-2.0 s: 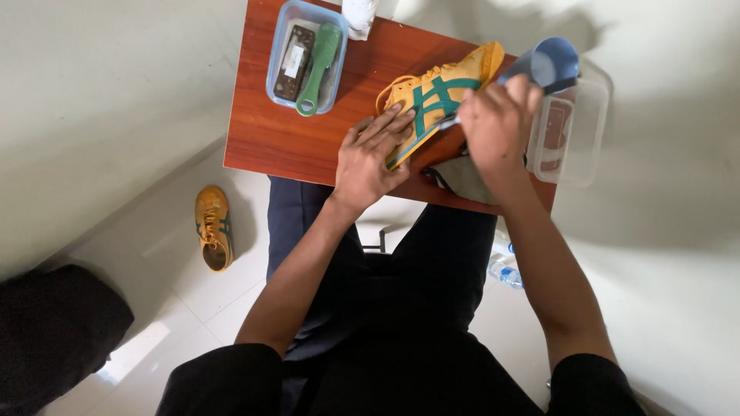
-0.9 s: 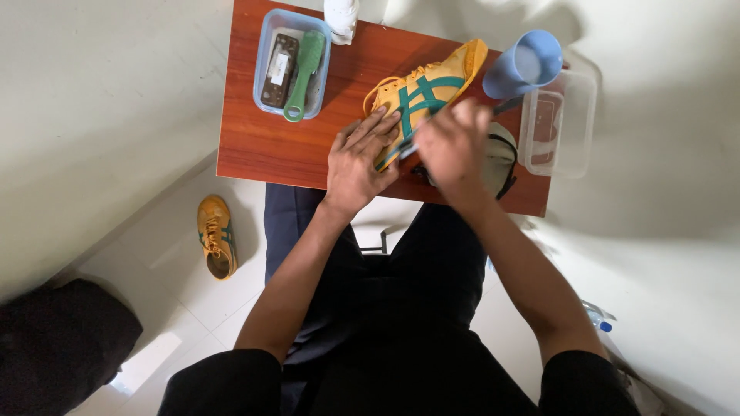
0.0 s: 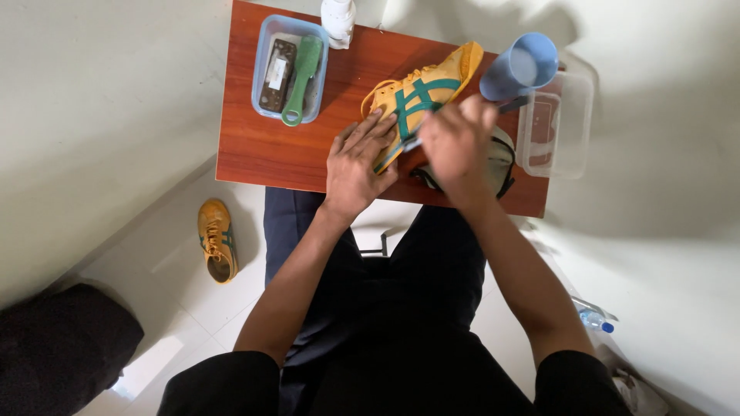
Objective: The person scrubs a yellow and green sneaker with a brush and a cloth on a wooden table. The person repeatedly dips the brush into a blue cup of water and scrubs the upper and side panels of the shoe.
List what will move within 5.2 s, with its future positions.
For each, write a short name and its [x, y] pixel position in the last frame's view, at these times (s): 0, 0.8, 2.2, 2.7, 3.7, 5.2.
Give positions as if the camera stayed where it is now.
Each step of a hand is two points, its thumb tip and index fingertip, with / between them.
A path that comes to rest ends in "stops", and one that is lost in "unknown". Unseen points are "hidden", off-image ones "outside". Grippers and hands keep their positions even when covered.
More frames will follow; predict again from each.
black long-handled brush: [457, 126] [600, 106] [559, 62] stops
gray cloth with black trim: [482, 164] [482, 164] [476, 168] [411, 191] [400, 183] [407, 161]
left hand: [394, 155]/[395, 134] [464, 158]/[462, 143] [465, 184]/[469, 174] [377, 192]/[358, 141] [372, 182]/[366, 136] [376, 183]/[371, 141]
right hand: [427, 114]/[435, 130] [572, 91]/[570, 93] [480, 165]/[471, 161] [388, 177]/[398, 173] [400, 146]/[407, 159] [441, 101]/[445, 117]

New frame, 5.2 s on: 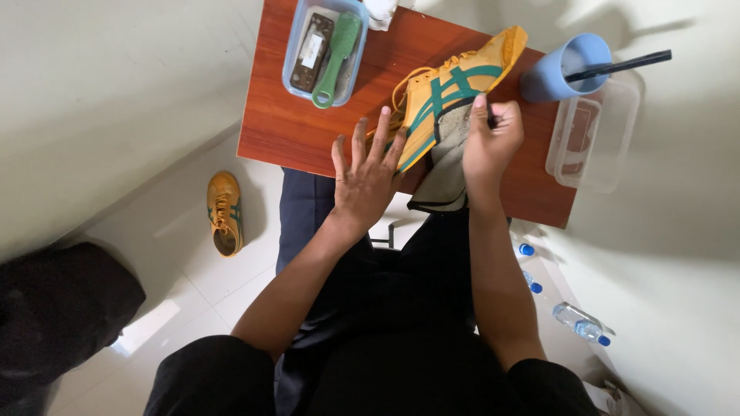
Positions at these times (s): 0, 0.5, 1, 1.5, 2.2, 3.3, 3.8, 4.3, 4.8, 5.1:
yellow sneaker with green stripes: [445, 95] [444, 106] [436, 109] [436, 109] [436, 109] [436, 109] [436, 109] [431, 111] [432, 127] [431, 127]
black long-handled brush: [610, 68] [610, 68] [610, 68] [618, 74] [632, 108] [582, 148] [627, 168] [564, 146] [532, 137] [544, 133]
gray cloth with black trim: [449, 162] [500, 159] [512, 161] [506, 170] stops
left hand: [401, 176]/[402, 133] [390, 179]/[397, 133] [463, 185]/[485, 136] [553, 126]/[578, 99] [550, 128]/[577, 101] [567, 174]/[558, 184] [564, 189]/[580, 170] [421, 144]/[444, 99] [436, 157]/[456, 113] [437, 153]/[454, 112]
right hand: [482, 98]/[483, 116] [539, 107]/[544, 121] [538, 119]/[546, 113] [635, 80]/[628, 72] [638, 147]/[631, 154] [588, 177]/[585, 160] [614, 199]/[608, 190] [580, 155]/[546, 156] [541, 133]/[552, 146] [530, 116]/[569, 135]

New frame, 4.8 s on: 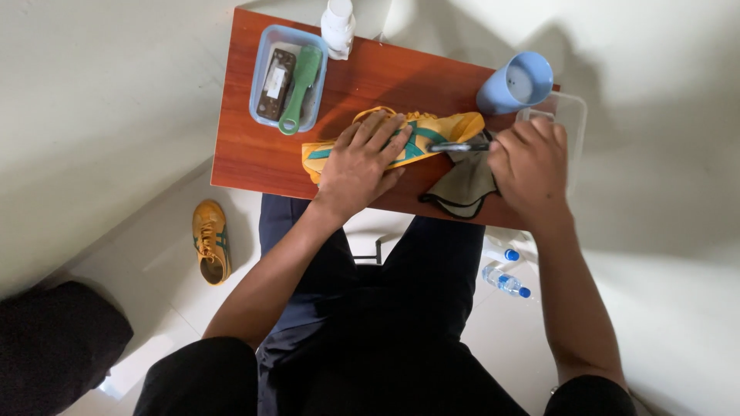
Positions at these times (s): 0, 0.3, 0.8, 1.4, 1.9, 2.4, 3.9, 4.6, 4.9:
black long-handled brush: [486, 146] [498, 141] [508, 135] [473, 144] [479, 143] [496, 139] [508, 137] [493, 142] [500, 143]
right hand: [491, 142]/[505, 153] [482, 127]/[520, 142] [480, 123]/[522, 136] [437, 139]/[479, 152] [440, 131]/[477, 150] [455, 126]/[491, 146] [479, 123]/[502, 145] [463, 129]/[483, 153] [469, 129]/[487, 150]

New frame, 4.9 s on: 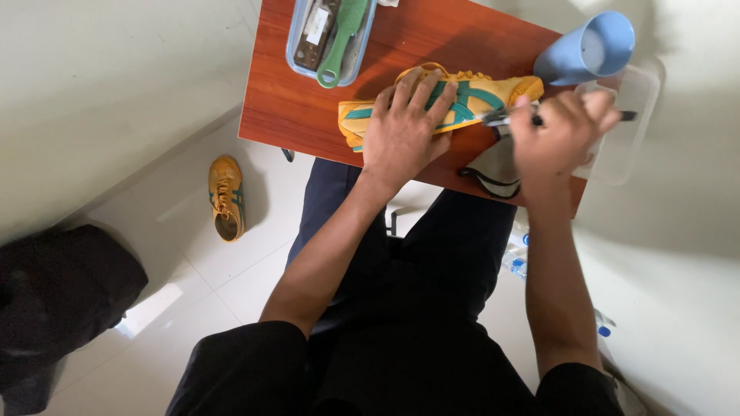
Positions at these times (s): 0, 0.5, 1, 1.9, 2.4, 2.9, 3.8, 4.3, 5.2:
black long-handled brush: [558, 118] [541, 119] [552, 120] [573, 120] [576, 118] [566, 119] [553, 119] [584, 113] [568, 118]
right hand: [526, 99]/[541, 125] [513, 102]/[525, 132] [521, 101]/[532, 132] [545, 99]/[553, 129] [553, 99]/[561, 130] [541, 99]/[542, 126] [529, 100]/[533, 130] [560, 88]/[557, 120] [542, 96]/[540, 125]

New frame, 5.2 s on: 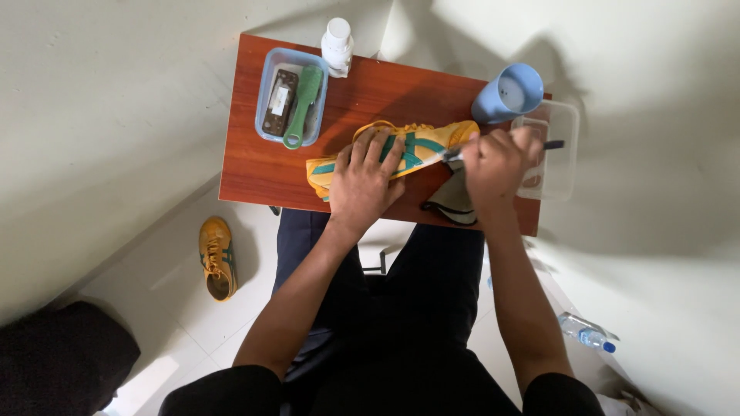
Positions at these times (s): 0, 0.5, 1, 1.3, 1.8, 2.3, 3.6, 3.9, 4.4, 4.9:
yellow sneaker with green stripes: [393, 156] [392, 156] [392, 155] [394, 156] [394, 155] [394, 157] [407, 175] stops
black long-handled brush: [503, 150] [481, 155] [478, 154] [517, 147] [501, 151] [490, 156] [504, 191] [508, 191] [495, 182] [498, 183]
left hand: [399, 174]/[401, 140] [399, 175]/[400, 138] [399, 176]/[401, 139] [401, 175]/[403, 141] [401, 176]/[403, 141] [400, 177]/[404, 142] [404, 190]/[423, 177] [408, 191]/[421, 183] [404, 192]/[419, 185] [411, 193]/[418, 186]
right hand: [477, 135]/[481, 158] [453, 146]/[456, 164] [452, 141]/[459, 168] [494, 132]/[496, 151] [477, 138]/[478, 159] [464, 146]/[465, 166] [487, 183]/[479, 160] [484, 174]/[485, 156] [462, 167]/[466, 163] [455, 172]/[458, 165]

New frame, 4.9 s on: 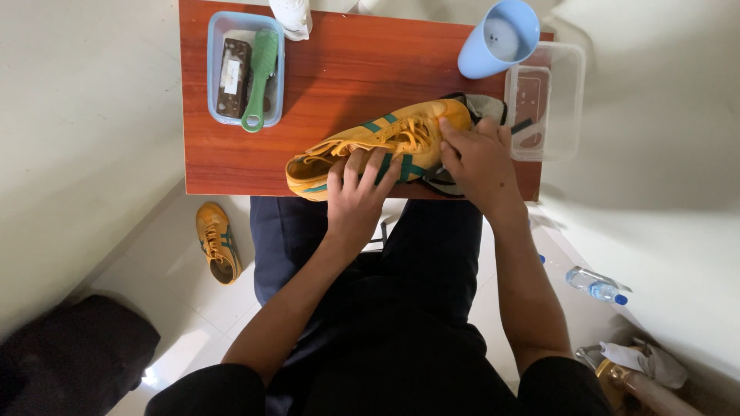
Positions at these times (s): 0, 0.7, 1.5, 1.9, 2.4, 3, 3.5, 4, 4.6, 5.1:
yellow sneaker with green stripes: [380, 148] [368, 133] [361, 138] [361, 138] [362, 135] [361, 136] [363, 138] [361, 137] [363, 145] [364, 147]
black long-handled brush: [488, 148] [520, 149] [482, 130] [468, 151] [490, 113] [487, 116] [461, 129] [490, 116] [480, 138] [488, 139]
left hand: [390, 169]/[396, 161] [374, 157]/[378, 139] [363, 160]/[369, 132] [363, 162]/[367, 132] [372, 154]/[370, 123] [375, 157]/[369, 125] [384, 154]/[374, 117] [384, 156]/[384, 115] [383, 166]/[390, 127] [383, 167]/[390, 130]
right hand: [439, 141]/[443, 131] [490, 130]/[487, 138] [456, 112]/[444, 90] [446, 141]/[430, 126] [453, 99]/[466, 127] [456, 97]/[465, 130] [430, 112]/[439, 142] [462, 98]/[468, 125] [460, 130]/[449, 112] [462, 131]/[445, 113]

